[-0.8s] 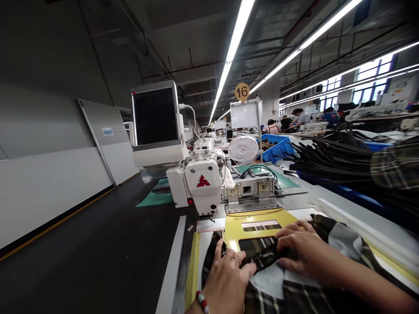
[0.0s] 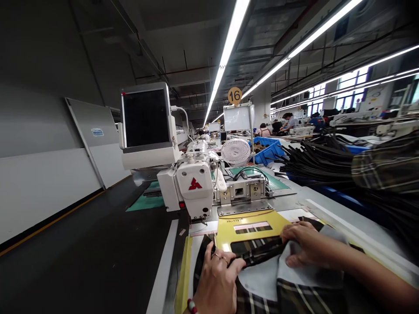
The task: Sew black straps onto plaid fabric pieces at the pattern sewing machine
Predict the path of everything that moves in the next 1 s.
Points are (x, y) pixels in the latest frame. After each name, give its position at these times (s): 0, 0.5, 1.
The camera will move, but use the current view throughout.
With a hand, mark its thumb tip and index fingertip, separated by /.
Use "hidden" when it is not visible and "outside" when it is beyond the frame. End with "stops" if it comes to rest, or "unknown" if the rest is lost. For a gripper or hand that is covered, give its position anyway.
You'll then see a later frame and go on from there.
left hand: (231, 280)/(247, 263) (233, 279)/(242, 250) (234, 277)/(241, 249)
right hand: (289, 266)/(283, 250) (267, 248)/(262, 233) (260, 259)/(253, 236)

